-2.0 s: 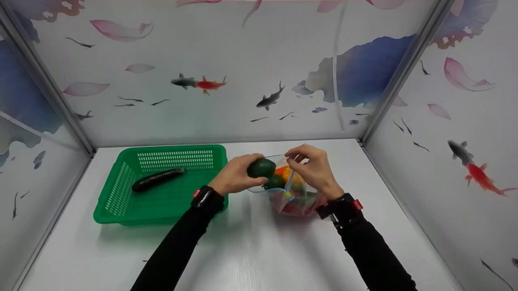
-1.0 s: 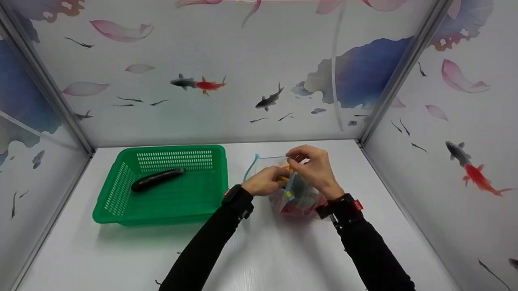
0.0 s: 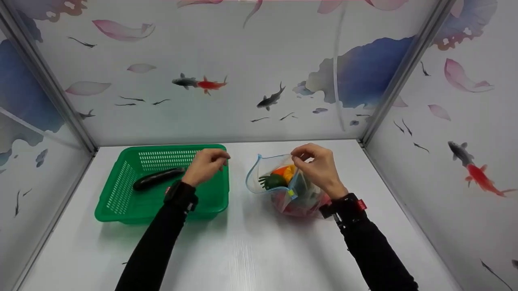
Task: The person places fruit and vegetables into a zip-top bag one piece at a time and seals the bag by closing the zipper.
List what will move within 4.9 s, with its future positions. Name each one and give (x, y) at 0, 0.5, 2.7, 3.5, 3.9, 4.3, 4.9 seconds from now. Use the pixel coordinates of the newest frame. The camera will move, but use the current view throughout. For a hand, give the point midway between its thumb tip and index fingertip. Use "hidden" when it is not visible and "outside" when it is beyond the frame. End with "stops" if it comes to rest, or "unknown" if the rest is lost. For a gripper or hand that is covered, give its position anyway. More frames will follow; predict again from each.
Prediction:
long dark purple eggplant: (158, 179) (158, 179) hidden (206, 162) (224, 159) (240, 161) (270, 169)
left hand: (234, 160) (210, 160) unknown

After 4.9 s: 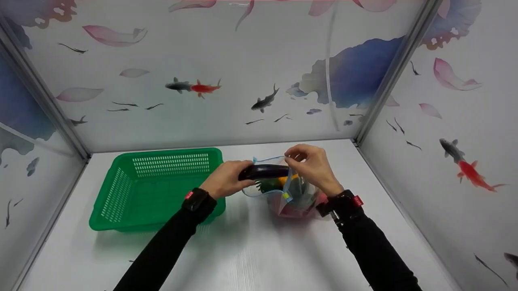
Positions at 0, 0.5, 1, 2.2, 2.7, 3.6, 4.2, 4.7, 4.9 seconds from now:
clear zip-top bag with blue zipper: (289, 190) (291, 191) (293, 192) (288, 190) (287, 192) (290, 187) (294, 174) (283, 180) (283, 181)
dark green avocado: hidden hidden hidden hidden hidden hidden (310, 169) (299, 168) (299, 169)
long dark purple eggplant: (266, 171) (275, 168) (279, 167) (279, 169) (279, 169) (279, 169) (298, 156) (283, 157) (283, 158)
left hand: (259, 176) (275, 172) (282, 170) (259, 163) (258, 161) (255, 161) (266, 147) (252, 136) (248, 139)
right hand: (289, 159) (288, 158) (286, 158) (288, 159) (280, 172) (300, 195) (333, 172) (339, 152) (338, 152)

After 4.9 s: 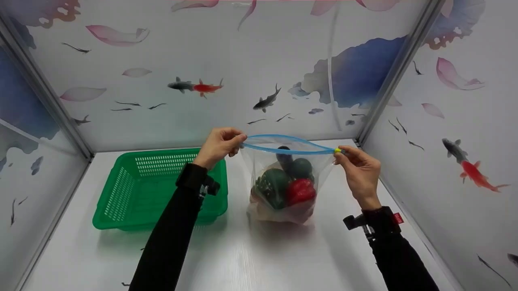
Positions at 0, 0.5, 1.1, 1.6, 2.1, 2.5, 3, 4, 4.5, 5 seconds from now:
clear zip-top bag with blue zipper: (285, 180) (288, 193) (288, 189) (289, 184) (292, 178) (294, 174) (288, 152) (292, 179) (286, 171) (288, 178)
dark green avocado: (301, 168) (292, 171) hidden hidden (302, 160) (305, 156) (297, 133) hidden hidden hidden
long dark purple eggplant: (285, 158) hidden hidden hidden (281, 154) (286, 150) (281, 131) hidden hidden hidden
left hand: (250, 138) (304, 152) (325, 148) (310, 145) (273, 146) (257, 139) (252, 128) (272, 179) (260, 171) (261, 192)
right hand: (340, 152) (329, 149) (327, 144) (329, 139) (343, 138) (349, 131) (340, 123) (332, 168) (328, 165) (339, 183)

